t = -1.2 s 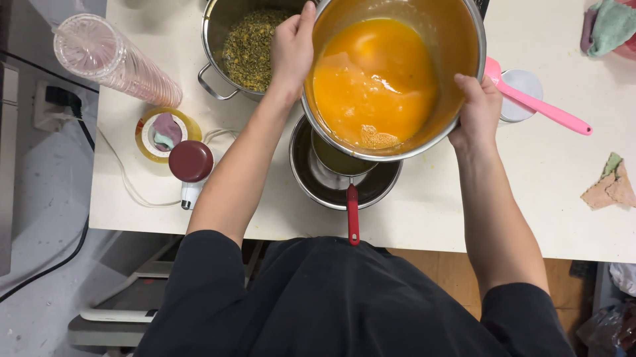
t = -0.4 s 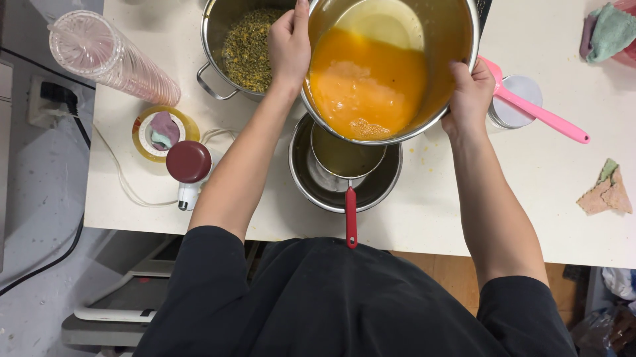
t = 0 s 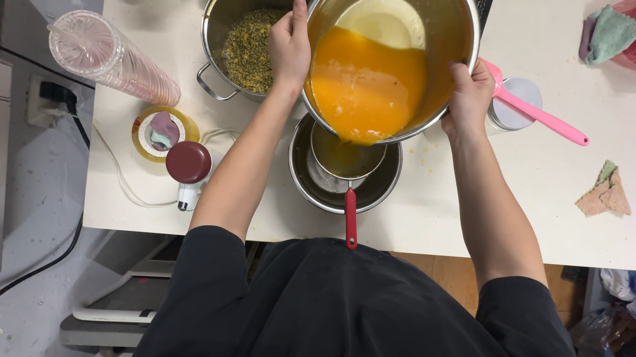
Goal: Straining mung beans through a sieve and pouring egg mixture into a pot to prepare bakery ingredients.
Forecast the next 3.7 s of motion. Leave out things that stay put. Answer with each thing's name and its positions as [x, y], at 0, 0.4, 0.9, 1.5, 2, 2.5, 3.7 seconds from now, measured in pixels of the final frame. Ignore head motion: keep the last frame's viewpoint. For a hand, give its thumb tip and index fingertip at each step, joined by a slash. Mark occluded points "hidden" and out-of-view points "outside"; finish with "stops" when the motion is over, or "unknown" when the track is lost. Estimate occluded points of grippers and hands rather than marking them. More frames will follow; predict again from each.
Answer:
large stainless steel mixing bowl: [391, 57] [391, 55] [385, 60] [378, 67] [374, 71] [371, 75] [378, 97]
left hand: [299, 1]/[310, 34] [296, 1]/[304, 38] [321, 31]/[303, 63] [309, 40]/[291, 70] [307, 58]/[288, 85] [305, 67]/[282, 90] [318, 121]/[288, 136]
right hand: [453, 63]/[453, 63] [455, 61]/[455, 65] [453, 68]/[452, 70] [446, 67]/[445, 70] [440, 73]/[439, 76] [434, 79]/[434, 84] [433, 113]/[438, 122]

